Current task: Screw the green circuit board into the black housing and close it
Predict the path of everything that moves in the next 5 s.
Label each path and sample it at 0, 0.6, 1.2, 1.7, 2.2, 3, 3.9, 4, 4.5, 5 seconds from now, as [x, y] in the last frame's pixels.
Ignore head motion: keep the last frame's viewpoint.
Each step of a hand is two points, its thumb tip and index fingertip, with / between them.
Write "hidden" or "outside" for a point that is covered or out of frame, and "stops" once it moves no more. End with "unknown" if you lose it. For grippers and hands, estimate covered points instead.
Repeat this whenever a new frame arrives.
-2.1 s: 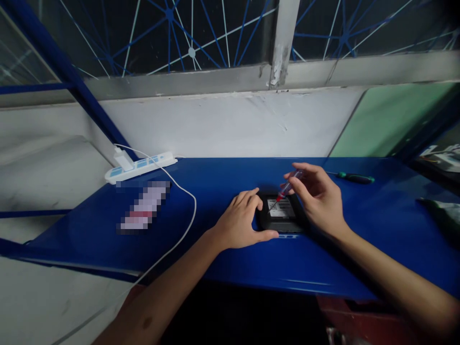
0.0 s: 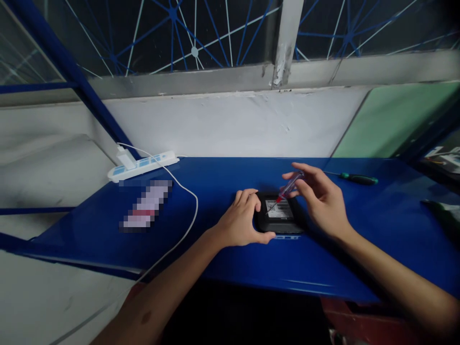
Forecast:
clear and red screwdriver: [283, 195] [319, 207] [298, 197] stops
green and black screwdriver: [356, 178] [356, 178] [345, 173] [351, 176] [360, 155] [325, 176] [371, 197] [371, 196] [373, 205] [377, 240]
left hand: [270, 238]/[257, 213] [271, 239]/[257, 213] [273, 240]/[257, 214] [274, 239]/[257, 215] [273, 237]/[257, 213] [273, 236]/[257, 213] [273, 236]/[259, 209] [274, 236]/[261, 201] [275, 237]/[265, 195] [275, 236]/[265, 194]
right hand: [296, 181]/[292, 166] [302, 174]/[302, 173] [342, 169]/[343, 166] [357, 180]/[360, 174] [362, 155]/[370, 150] [328, 169]/[322, 159] [378, 204]/[384, 181] [379, 207]/[385, 183] [384, 215]/[392, 192] [394, 255]/[381, 235]

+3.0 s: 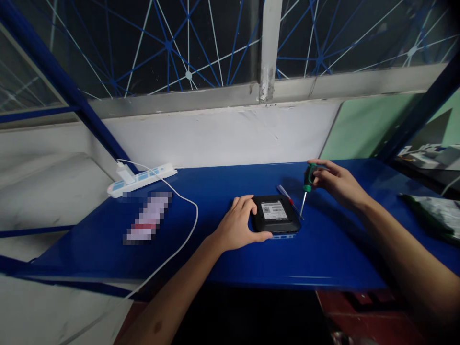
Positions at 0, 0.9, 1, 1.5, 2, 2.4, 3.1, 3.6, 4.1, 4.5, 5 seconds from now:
green and black screwdriver: [309, 179] [345, 194] [345, 193] [347, 200] [358, 231] [341, 232] [338, 226] [338, 224] [358, 225] [343, 193] [336, 193]
left hand: [270, 238]/[254, 217] [270, 237]/[256, 213] [271, 237]/[257, 206] [272, 238]/[260, 200] [272, 237]/[260, 198] [272, 237]/[260, 198] [271, 238]/[259, 197] [270, 237]/[259, 196] stops
right hand: [313, 173]/[308, 163] [355, 200]/[358, 180] [356, 203]/[359, 182] [359, 210]/[365, 189] [374, 244]/[364, 228] [356, 246]/[342, 231] [360, 231]/[336, 220] [359, 230]/[335, 220] [374, 232]/[359, 223] [349, 197]/[348, 195] [306, 185]/[308, 174]

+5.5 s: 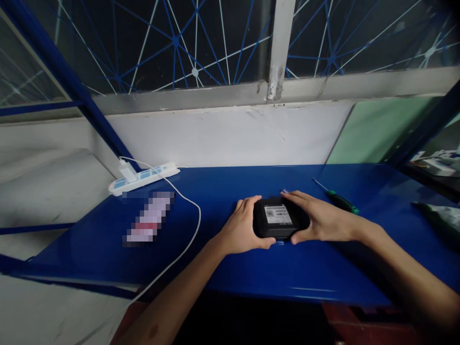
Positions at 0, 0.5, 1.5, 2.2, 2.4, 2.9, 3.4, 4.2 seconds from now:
black housing cover with label and metal plate: [279, 217] [281, 216] [284, 200] [282, 205] [285, 203] [270, 189] stops
black housing with green circuit board: [279, 240] [257, 229] [222, 212] stops
left hand: [273, 244]/[262, 197] [274, 245]/[262, 198] [211, 235]/[211, 190] [281, 232]/[288, 186] [281, 227]/[294, 184] [278, 212]/[273, 166] [281, 211]/[271, 168] [267, 203]/[261, 174]
right hand: [293, 241]/[282, 193] [295, 239]/[284, 187] [292, 221]/[293, 174] [289, 231]/[286, 179] [288, 229]/[290, 176] [274, 224]/[283, 165] [274, 224]/[282, 168] [270, 214]/[280, 172]

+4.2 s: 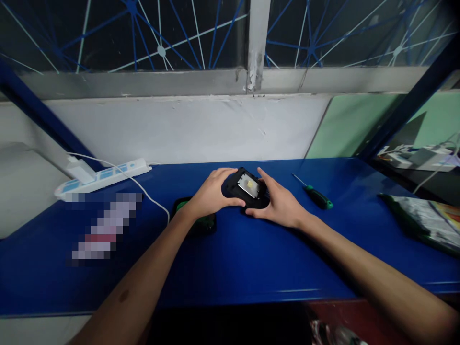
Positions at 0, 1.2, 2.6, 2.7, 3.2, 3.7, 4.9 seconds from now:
clear and red screwdriver: [263, 179] [268, 188] [281, 184] [278, 185] stops
black housing cover with label and metal plate: [247, 188] [248, 212] [260, 221] stops
left hand: [245, 202]/[239, 171] [250, 238]/[236, 185] [268, 245]/[254, 204] [268, 245]/[255, 206] [272, 247]/[255, 206] stops
right hand: [248, 213]/[259, 168] [270, 192]/[265, 178] [275, 182]/[281, 161] [274, 182]/[281, 161] [271, 185]/[278, 163] [272, 184]/[279, 163] [273, 179]/[277, 166]

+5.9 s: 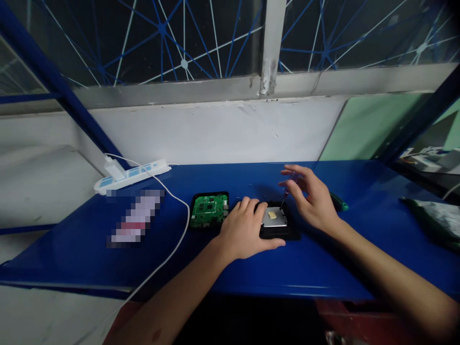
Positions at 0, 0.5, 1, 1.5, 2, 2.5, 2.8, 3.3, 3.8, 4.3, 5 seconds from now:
clear and red screwdriver: [287, 190] [290, 190] [290, 190] [290, 189] [290, 191] [290, 191] [291, 190] [293, 182] [291, 189] stops

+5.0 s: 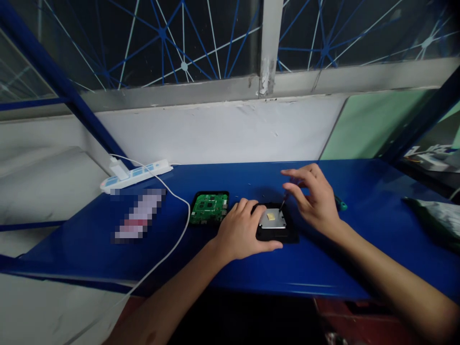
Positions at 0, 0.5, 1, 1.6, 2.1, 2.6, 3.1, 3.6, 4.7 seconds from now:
clear and red screwdriver: [289, 190] [290, 190] [288, 191] [288, 191] [288, 191] [288, 191] [288, 192] [287, 193] [277, 189]
left hand: [282, 249]/[266, 212] [282, 249]/[266, 212] [281, 249]/[265, 211] [282, 248]/[265, 211] [281, 248]/[266, 212] [282, 249]/[266, 212] [282, 248]/[265, 212] [282, 248]/[267, 212] [279, 237]/[267, 205]
right hand: [284, 186]/[281, 174] [287, 184]/[282, 171] [294, 182]/[293, 164] [291, 183]/[286, 170] [291, 183]/[287, 170] [291, 184]/[286, 170] [288, 183]/[284, 171] [288, 183]/[284, 168] [286, 184]/[285, 173]

